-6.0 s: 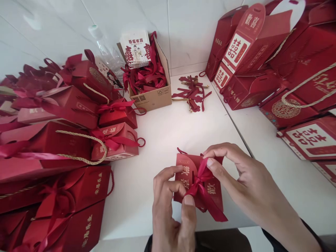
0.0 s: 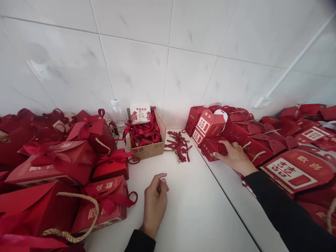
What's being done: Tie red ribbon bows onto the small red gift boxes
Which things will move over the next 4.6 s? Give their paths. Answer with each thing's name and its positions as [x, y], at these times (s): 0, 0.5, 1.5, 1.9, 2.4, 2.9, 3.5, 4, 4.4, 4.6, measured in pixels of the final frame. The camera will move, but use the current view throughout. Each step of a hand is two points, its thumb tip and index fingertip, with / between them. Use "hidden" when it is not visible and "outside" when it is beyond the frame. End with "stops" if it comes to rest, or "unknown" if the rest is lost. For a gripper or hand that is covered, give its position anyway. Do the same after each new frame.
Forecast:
small red gift box with round gold emblem and cord handles: [213, 148] [217, 175] [181, 200] [184, 199] [187, 204] [197, 210] [192, 246] [192, 247] stops
red satin ribbon: hidden hidden [150, 140] [173, 144] [207, 187] [189, 170] [216, 193] stops
left hand: [165, 178]/[167, 177] [165, 180]/[168, 178] [169, 183]/[175, 181] [169, 183]/[175, 180] [165, 197]/[170, 192] [190, 220]/[183, 191] outside/[186, 226] [191, 248]/[190, 229] [191, 248]/[193, 230] [190, 247]/[192, 232]
right hand: [216, 149]/[219, 143] [211, 159]/[218, 165] [147, 146]/[149, 141] [182, 144]/[182, 136] [228, 196]/[229, 197] [184, 169]/[184, 164] [206, 230]/[215, 245] [206, 215]/[219, 241] [206, 213]/[220, 242] [201, 212]/[215, 238]

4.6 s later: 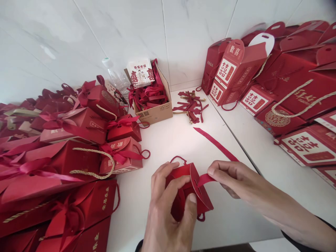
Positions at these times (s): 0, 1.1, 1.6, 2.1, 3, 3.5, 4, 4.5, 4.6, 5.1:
small red gift box with round gold emblem and cord handles: [189, 192] [190, 192] [184, 193] [181, 195] [182, 194] [188, 190] stops
red satin ribbon: [226, 152] [218, 181] [216, 152] [216, 154] [210, 153] [182, 194] [189, 189] [182, 188] [180, 188] [187, 191]
left hand: [189, 191]/[192, 181] [180, 188]/[187, 198] [177, 201]/[164, 181] [157, 207]/[154, 187] [160, 189]/[163, 196] [124, 203]/[126, 206] unknown
right hand: [203, 167]/[217, 187] [202, 177]/[197, 172] [187, 180]/[186, 191] [173, 188]/[173, 200] [169, 184]/[172, 196] [206, 177]/[201, 161] [211, 185]/[210, 189] [212, 184]/[211, 184] [214, 187]/[210, 182] [214, 189]/[225, 225]

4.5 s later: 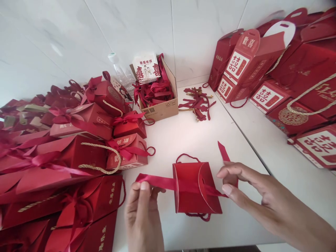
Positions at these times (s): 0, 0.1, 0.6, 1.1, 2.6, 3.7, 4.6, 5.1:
small red gift box with round gold emblem and cord handles: [196, 188] [196, 188] [196, 188] [197, 188] [203, 194] [204, 194] [201, 190] [203, 193]
red satin ribbon: [189, 185] [188, 185] [194, 188] [193, 184] [200, 185] [205, 189] [203, 182] [203, 190]
left hand: [143, 181]/[146, 184] [135, 183]/[142, 181] [163, 183]/[167, 171] [160, 188]/[163, 186] [193, 185]/[198, 189] [197, 194]/[203, 186] [175, 194]/[174, 190] [195, 202]/[177, 167]
right hand: [222, 182]/[219, 183] [223, 185]/[219, 181] [222, 188]/[233, 224] [239, 173]/[226, 177] [208, 174]/[199, 177] unknown

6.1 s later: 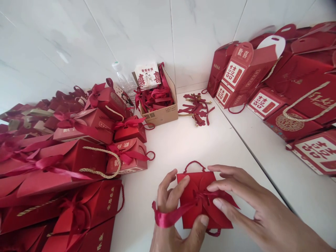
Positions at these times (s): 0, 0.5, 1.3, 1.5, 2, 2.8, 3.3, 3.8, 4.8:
small red gift box with round gold emblem and cord handles: [203, 200] [204, 199] [206, 200] [195, 190] [195, 195] [189, 213] [187, 223] [186, 232] [189, 211]
red satin ribbon: [202, 196] [201, 195] [200, 197] [191, 188] [186, 182] [179, 199] [176, 197] [175, 204] [185, 201]
left hand: [200, 210]/[186, 179] [174, 195]/[181, 186] [164, 208]/[169, 190] [150, 203]/[160, 196] [155, 161]/[160, 152] [152, 142]/[163, 137] [165, 135]/[176, 148] [160, 136]/[173, 143] [163, 202]/[164, 206]
right hand: [216, 195]/[208, 191] [220, 191]/[214, 189] [232, 187]/[223, 182] [230, 184]/[216, 180] [211, 161]/[193, 152] [200, 180]/[191, 167] [189, 173]/[175, 138] [191, 171]/[175, 138] [199, 185]/[191, 189]

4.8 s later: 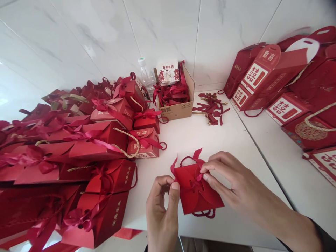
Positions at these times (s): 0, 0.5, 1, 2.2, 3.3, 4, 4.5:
red satin ribbon: [196, 180] [194, 183] [196, 184] [192, 170] [194, 178] [192, 177] [190, 182]
left hand: [176, 179]/[175, 185] [166, 179]/[166, 186] [171, 179]/[175, 196] [200, 177]/[198, 193] [171, 172]/[173, 174] [185, 183]/[189, 177] [181, 186]/[191, 178]
right hand: [208, 172]/[201, 175] [214, 178]/[210, 182] [217, 175]/[212, 177] [201, 170]/[189, 163] [214, 170]/[213, 167] [201, 182]/[192, 178] [200, 180]/[194, 185]

